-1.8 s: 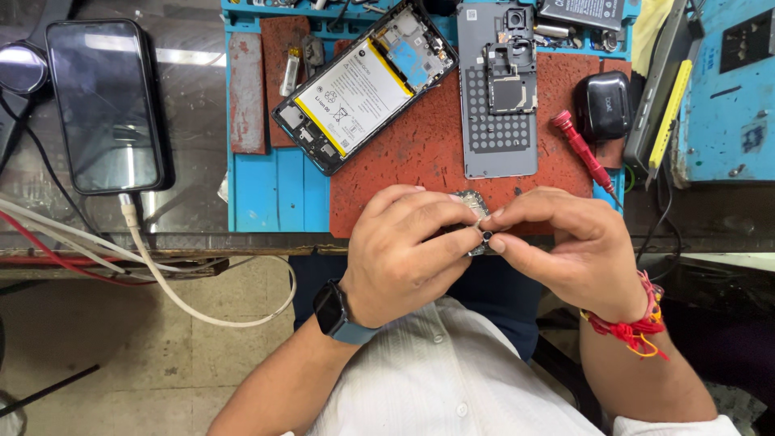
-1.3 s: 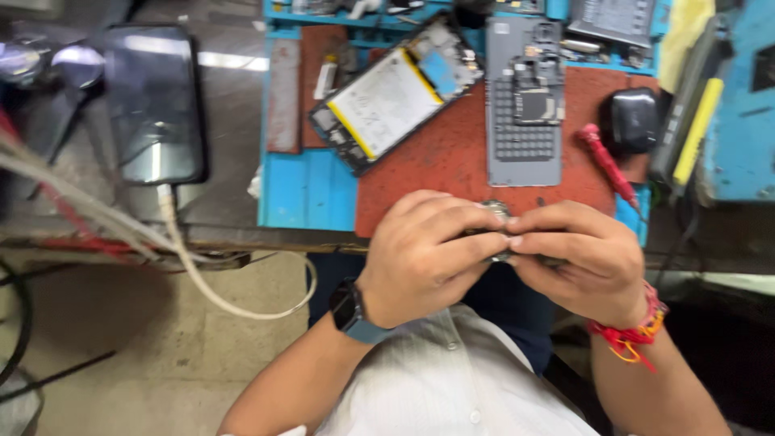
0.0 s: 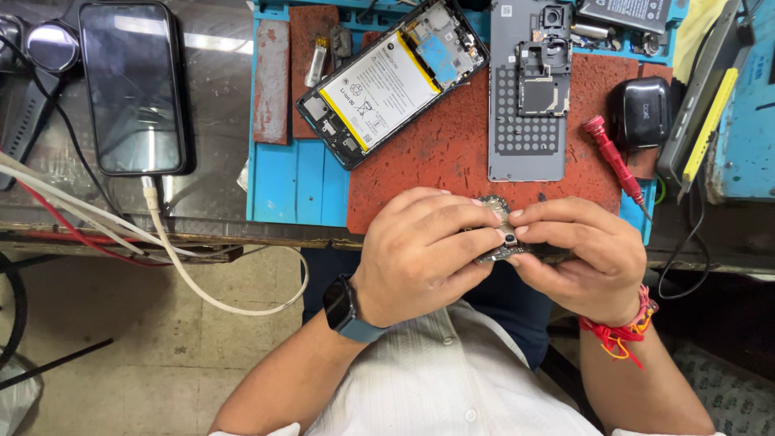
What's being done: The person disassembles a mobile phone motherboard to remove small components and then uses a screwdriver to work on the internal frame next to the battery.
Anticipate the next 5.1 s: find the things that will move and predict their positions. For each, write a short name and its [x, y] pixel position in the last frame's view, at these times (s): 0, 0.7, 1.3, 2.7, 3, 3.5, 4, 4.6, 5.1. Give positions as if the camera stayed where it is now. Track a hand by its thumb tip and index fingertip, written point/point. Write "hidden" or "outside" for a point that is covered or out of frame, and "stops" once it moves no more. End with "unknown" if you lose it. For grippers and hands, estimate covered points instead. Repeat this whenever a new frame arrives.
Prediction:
right hand: [508, 249]/[523, 228] [512, 248]/[525, 227] [527, 249]/[530, 215] [519, 260]/[530, 236] [515, 256]/[528, 233] [518, 255]/[522, 224] [516, 255]/[522, 233] [514, 257]/[521, 236] [512, 262]/[520, 242]

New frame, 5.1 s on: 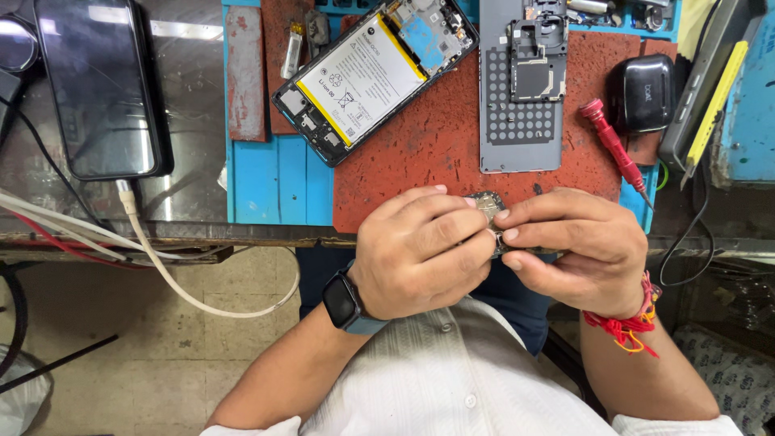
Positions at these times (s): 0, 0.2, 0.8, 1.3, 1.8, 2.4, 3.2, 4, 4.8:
left hand: [492, 252]/[492, 238] [490, 251]/[490, 235] [490, 250]/[493, 235] [483, 248]/[489, 225] [482, 244]/[487, 211] [477, 236]/[477, 192] [478, 259]/[474, 238] [463, 233]/[469, 224] [485, 243]/[493, 235]
right hand: [508, 256]/[515, 235] [507, 254]/[518, 225] [504, 257]/[516, 226] [500, 256]/[513, 231] [498, 255]/[502, 234] [493, 244]/[497, 236] [505, 252]/[522, 234] [498, 233]/[511, 237] [514, 235]/[533, 229]

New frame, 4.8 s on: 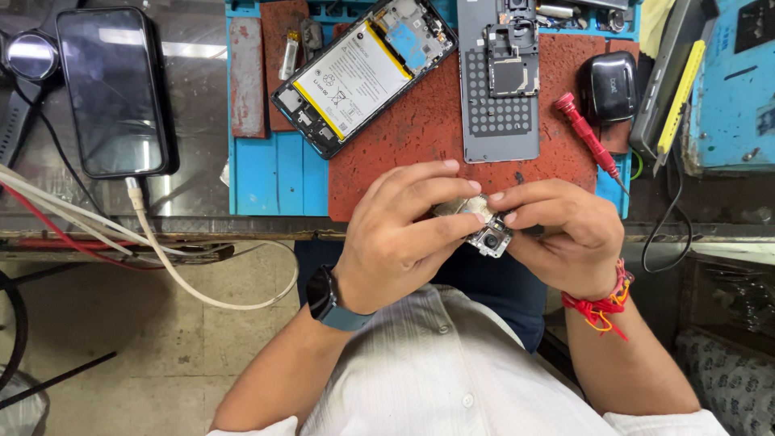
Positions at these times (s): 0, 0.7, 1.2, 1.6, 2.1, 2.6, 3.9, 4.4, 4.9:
small phone motherboard: [477, 222] [474, 229] [475, 213] [476, 201] [457, 180] [452, 176] [467, 194] stops
left hand: [470, 230]/[476, 220] [465, 234]/[474, 229] [462, 226]/[473, 215] [448, 207]/[453, 189] [452, 186]/[451, 128] [445, 217]/[432, 149] [445, 221]/[444, 193] stops
right hand: [498, 226]/[514, 218] [499, 235]/[512, 226] [498, 227]/[508, 220] [505, 207]/[508, 193] [495, 205]/[518, 151] [491, 194]/[501, 166] [511, 190]/[519, 158] [509, 191]/[515, 166] [511, 190]/[518, 170]

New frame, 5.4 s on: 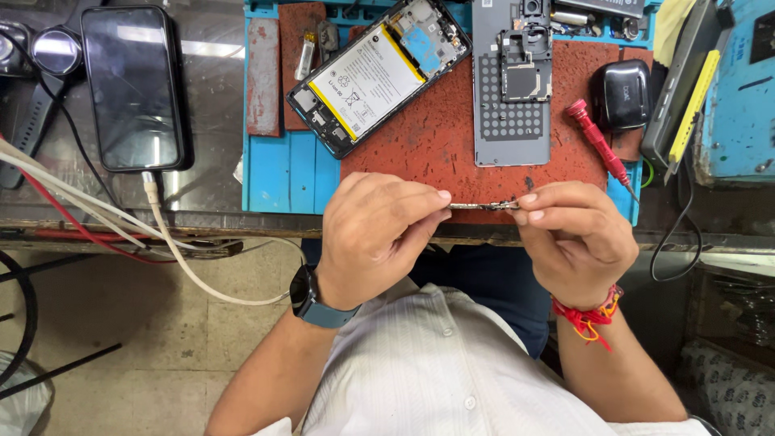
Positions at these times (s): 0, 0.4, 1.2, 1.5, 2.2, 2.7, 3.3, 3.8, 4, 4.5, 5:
small phone motherboard: [481, 206] [477, 214] [465, 213] [462, 211] [462, 208] [586, 183] [589, 162] [563, 166] [522, 155] [460, 69] [442, 95]
open phone frame with battery: [378, 74] [378, 74] [378, 74] [376, 73] [330, 95] [412, 194] [430, 179] stops
left hand: [442, 209]/[442, 201] [434, 225]/[437, 220] [378, 138]/[361, 81] [389, 131]/[352, 33] [316, 157]/[302, 94] [401, 242]/[401, 135] [356, 246]/[350, 202] [364, 241]/[357, 209] [362, 243]/[355, 211] [359, 236]/[355, 199] [368, 236]/[362, 197]
right hand: [517, 207]/[537, 212] [510, 216]/[525, 228] [507, 216]/[514, 232] [505, 217]/[514, 233] [502, 215]/[515, 222] [624, 200]/[641, 215] [632, 188]/[647, 196] [611, 181]/[629, 187] [571, 162]/[587, 167] [504, 80]/[502, 84] [488, 114]/[489, 116]

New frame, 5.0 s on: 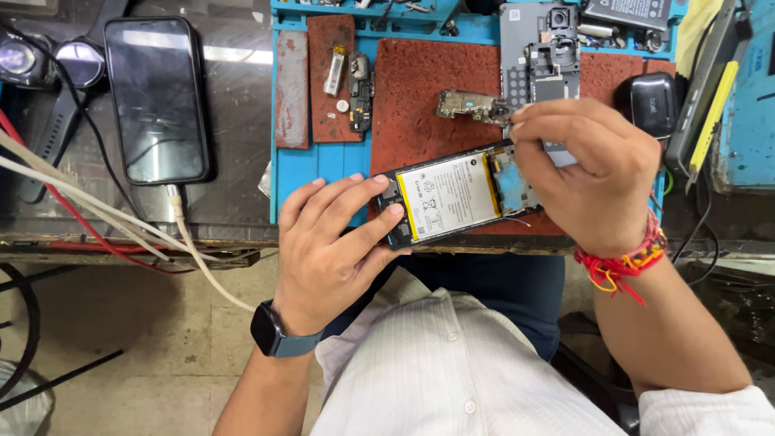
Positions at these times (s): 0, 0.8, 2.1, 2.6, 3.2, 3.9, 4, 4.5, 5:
red screwdriver: [626, 153] [626, 153] [626, 153] [626, 153] [626, 153] [691, 244] [638, 243] [567, 248] [559, 237]
left hand: [400, 245]/[398, 207] [409, 243]/[396, 200] [210, 63]/[130, 7] [193, 69]/[99, 1] [196, 64]/[95, 1] [401, 174]/[398, 141] [437, 213]/[433, 176] [456, 244]/[439, 190] [452, 245]/[436, 194]
right hand: [526, 129]/[529, 132] [515, 222]/[523, 204] [572, 191]/[581, 193] [579, 200]/[591, 198] [608, 188]/[619, 180] [643, 212]/[656, 209] [591, 233]/[616, 236] [522, 243]/[545, 243] [518, 234]/[538, 232]

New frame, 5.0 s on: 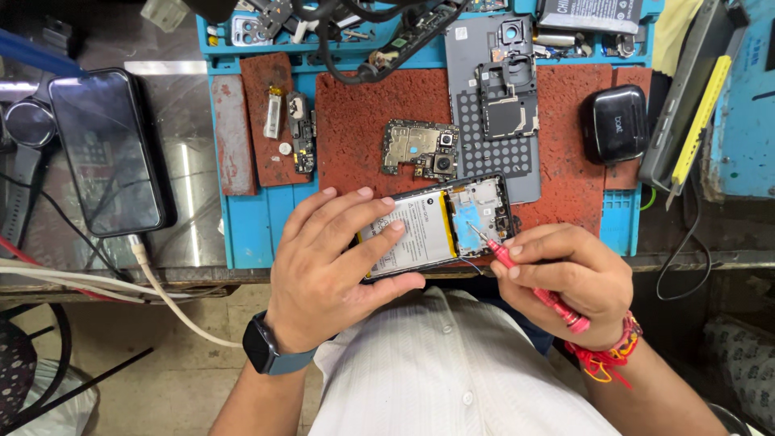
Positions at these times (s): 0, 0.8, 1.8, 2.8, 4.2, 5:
open phone frame with battery: [427, 228] [432, 231] [436, 232] [439, 239] [445, 238] [490, 260]
red screwdriver: [533, 282] [589, 281] [654, 333] [430, 345] [650, 280] [698, 312]
left hand: [420, 284]/[396, 232] [423, 285]/[396, 235] [410, 280]/[368, 199] [410, 274]/[360, 209] [407, 291]/[337, 192] [442, 303]/[412, 197]
right hand: [496, 265]/[514, 269] [547, 252]/[567, 265] [578, 332]/[578, 287] [434, 333]/[406, 267] [620, 248]/[612, 224] [637, 268]/[627, 252]

